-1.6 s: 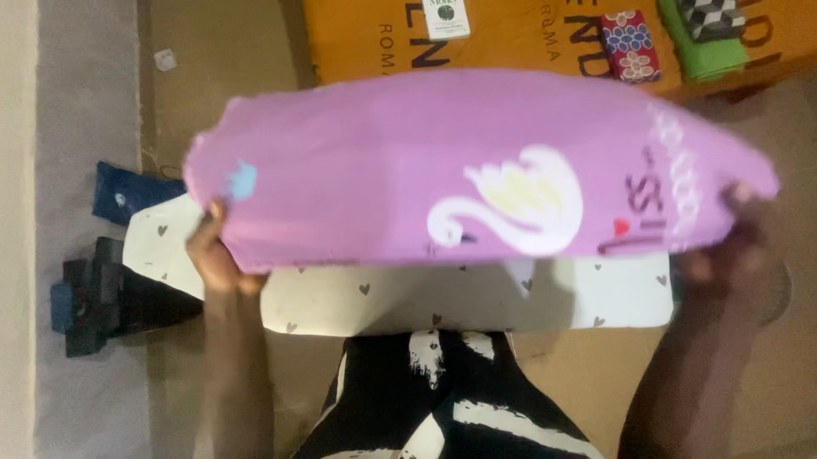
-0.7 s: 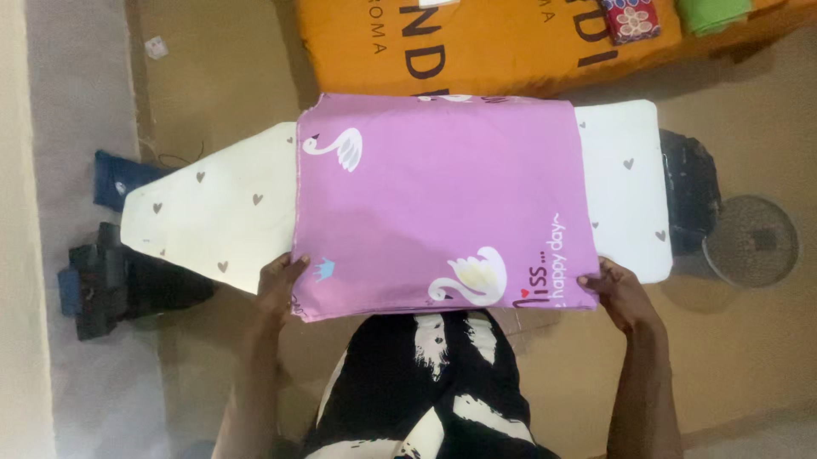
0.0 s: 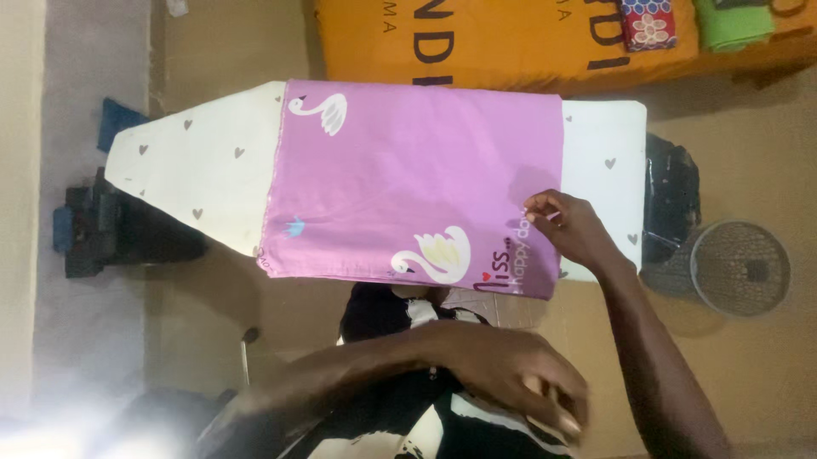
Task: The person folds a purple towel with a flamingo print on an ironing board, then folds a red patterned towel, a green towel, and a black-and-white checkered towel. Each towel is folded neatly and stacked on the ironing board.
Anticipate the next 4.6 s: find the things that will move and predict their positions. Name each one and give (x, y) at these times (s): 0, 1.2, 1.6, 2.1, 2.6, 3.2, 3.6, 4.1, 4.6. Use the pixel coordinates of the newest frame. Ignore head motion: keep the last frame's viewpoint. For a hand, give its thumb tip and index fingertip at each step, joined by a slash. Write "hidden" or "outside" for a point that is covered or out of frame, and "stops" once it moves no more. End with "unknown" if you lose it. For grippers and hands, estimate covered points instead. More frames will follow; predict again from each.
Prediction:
purple flamingo-print towel: (415, 186) (460, 204) (454, 202) (438, 204) (435, 208) (435, 208) (439, 200) (441, 204) (439, 212)
left hand: (557, 417)/(564, 429) (349, 138)/(316, 129) (346, 117)/(329, 128) (312, 106)/(317, 112) (308, 111)/(316, 112) (297, 127)/(302, 145) (318, 166)/(319, 159) (290, 223)/(302, 204) (295, 213)/(311, 219)
right hand: (529, 218)/(527, 210) (603, 168)/(622, 170) (586, 130)/(592, 148) (578, 128)/(579, 140) (578, 134)/(570, 142) (577, 169)/(573, 174) (574, 191)/(571, 188) (596, 242)/(578, 222) (585, 249)/(582, 236)

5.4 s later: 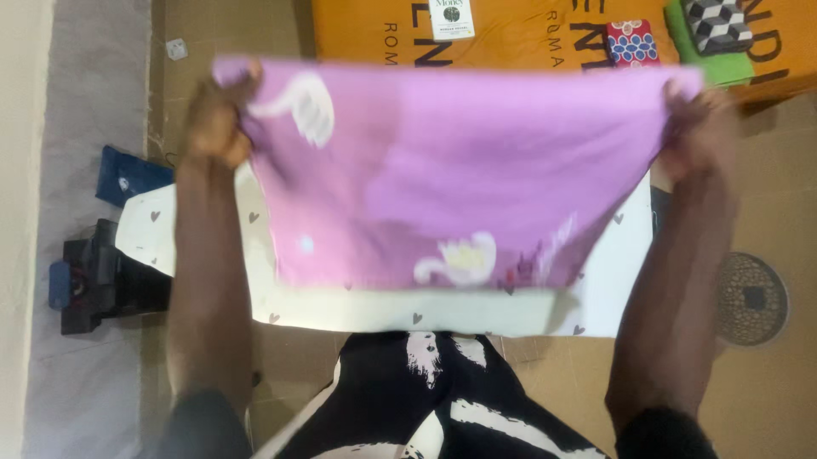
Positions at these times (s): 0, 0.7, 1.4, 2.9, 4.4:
purple flamingo-print towel: (449, 176) (435, 230) (437, 234) (437, 252) (440, 242)
left hand: (256, 68)/(262, 68) (293, 276)/(291, 277) (327, 268)/(314, 259) (320, 247)/(318, 247) (312, 165)/(313, 170)
right hand: (673, 110)/(665, 121) (599, 289)/(592, 292) (562, 288)/(568, 285) (570, 253)/(570, 248) (568, 182)/(566, 168)

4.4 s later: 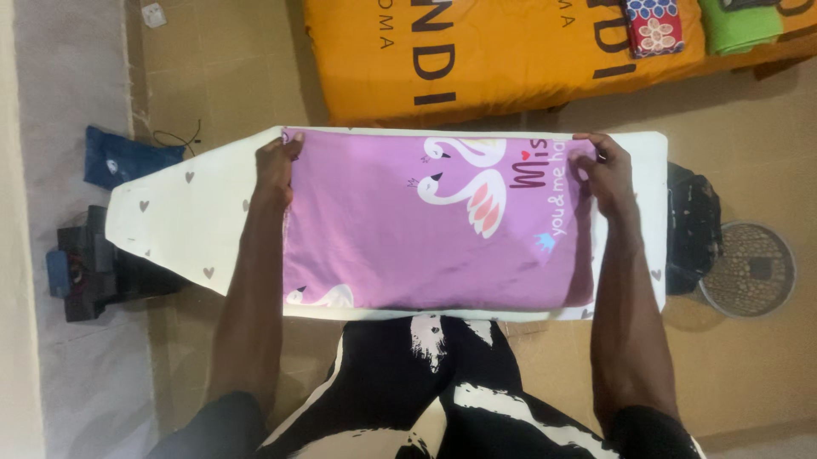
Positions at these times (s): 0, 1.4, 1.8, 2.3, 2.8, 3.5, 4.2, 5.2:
left hand: (300, 136)/(302, 141) (371, 170)/(374, 157) (383, 190)/(360, 153) (416, 191)/(402, 154) (358, 193)/(333, 161) (393, 145)/(387, 142) (392, 139)/(385, 135) (325, 239)/(292, 211)
right hand: (576, 157)/(576, 141) (405, 223)/(412, 183) (511, 189)/(530, 156) (506, 193)/(525, 158) (517, 203)/(543, 169) (510, 150)/(509, 148) (443, 204)/(449, 177) (517, 245)/(549, 214)

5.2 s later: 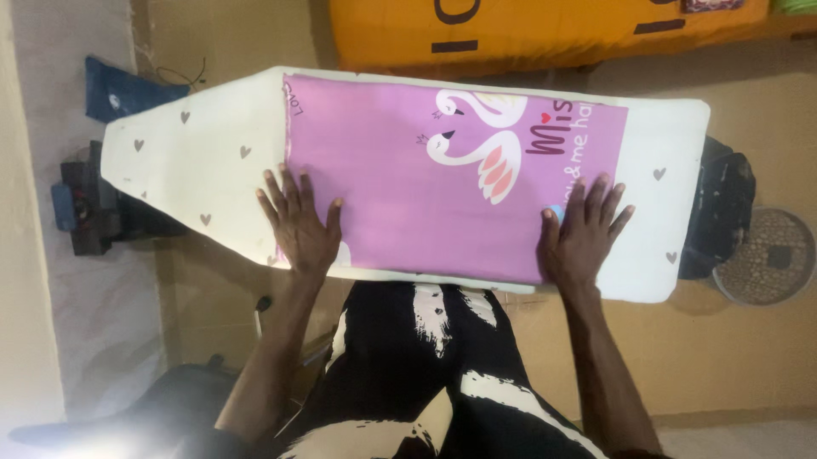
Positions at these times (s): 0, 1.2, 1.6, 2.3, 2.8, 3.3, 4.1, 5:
purple flamingo-print towel: (451, 181) (443, 186) (435, 183) (446, 185) (409, 179) (411, 176) (407, 182) (423, 177)
left hand: (342, 199)/(307, 168) (495, 201)/(488, 159) (537, 164)/(516, 121) (504, 219)/(505, 213) (403, 155)/(422, 155) (437, 146)/(434, 135) (423, 118)/(419, 110) (434, 192)/(432, 152)
right hand: (544, 209)/(581, 176) (561, 224)/(594, 226) (556, 238)/(565, 223) (557, 227)/(563, 193) (421, 244)/(421, 202) (436, 246)/(444, 201) (449, 168)/(485, 128) (483, 217)/(488, 185)

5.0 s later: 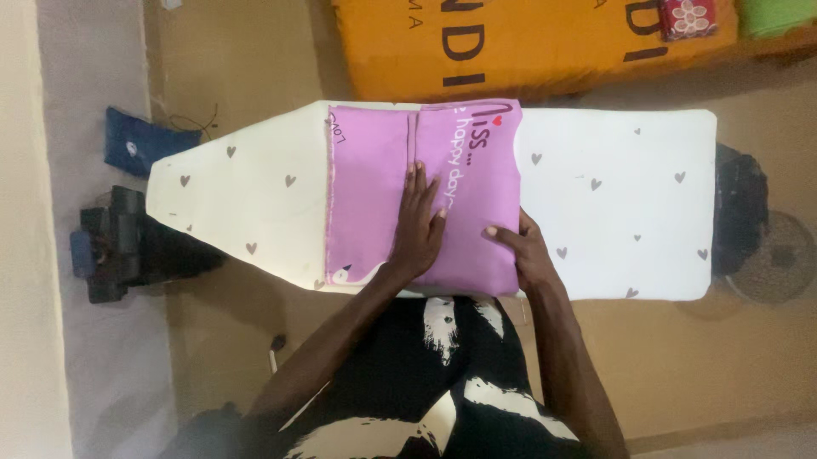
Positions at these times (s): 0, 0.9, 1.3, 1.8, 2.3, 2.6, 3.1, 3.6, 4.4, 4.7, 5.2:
purple flamingo-print towel: (425, 198) (377, 196) (377, 196) (377, 198) (383, 205) (386, 203) (384, 201) (387, 201) (393, 203) (392, 203) (386, 196)
left hand: (437, 211)/(433, 174) (336, 169)/(342, 175) (340, 186)/(335, 229) (348, 194)/(354, 218) (346, 178)/(345, 180) (345, 135)/(349, 148) (342, 138)/(353, 128) (349, 141)/(330, 118) (386, 205)/(368, 164) (395, 247)/(373, 192) (397, 206)/(388, 169)
right hand: (485, 233)/(488, 203) (421, 223)/(437, 183) (413, 227)/(430, 208) (402, 247)/(415, 218) (413, 242)/(416, 221) (425, 174)/(453, 165) (418, 143)/(419, 140) (421, 140)/(446, 127) (382, 165)/(408, 125) (387, 146)/(424, 110) (364, 224)/(384, 181)

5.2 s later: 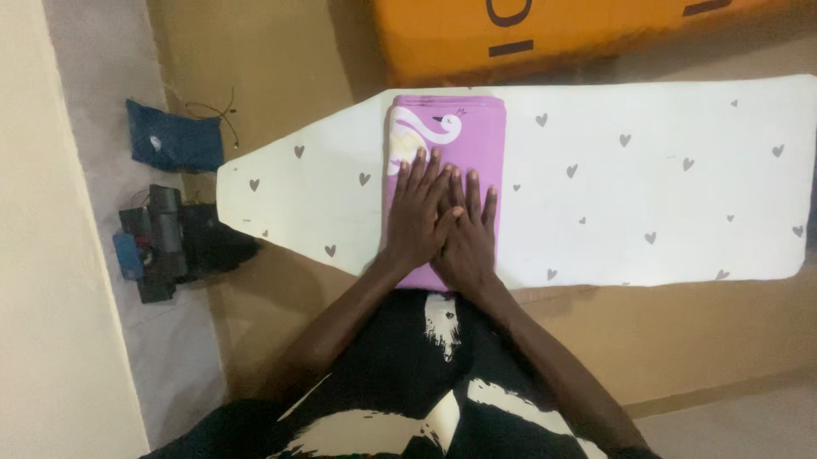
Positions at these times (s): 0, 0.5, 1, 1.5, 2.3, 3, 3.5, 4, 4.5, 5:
purple flamingo-print towel: (443, 193) (444, 183) (445, 178) (505, 206) (746, 339) outside outside outside outside outside
left hand: (456, 203)/(444, 163) (458, 160)/(431, 111) (425, 134)/(387, 89) (507, 223)/(556, 177) (742, 342)/(754, 315) outside outside outside outside outside/(808, 3)
right hand: (421, 224)/(441, 176) (440, 228)/(461, 184) (455, 230)/(509, 204) (526, 258)/(527, 210) (784, 412)/(796, 351) outside outside outside outside outside

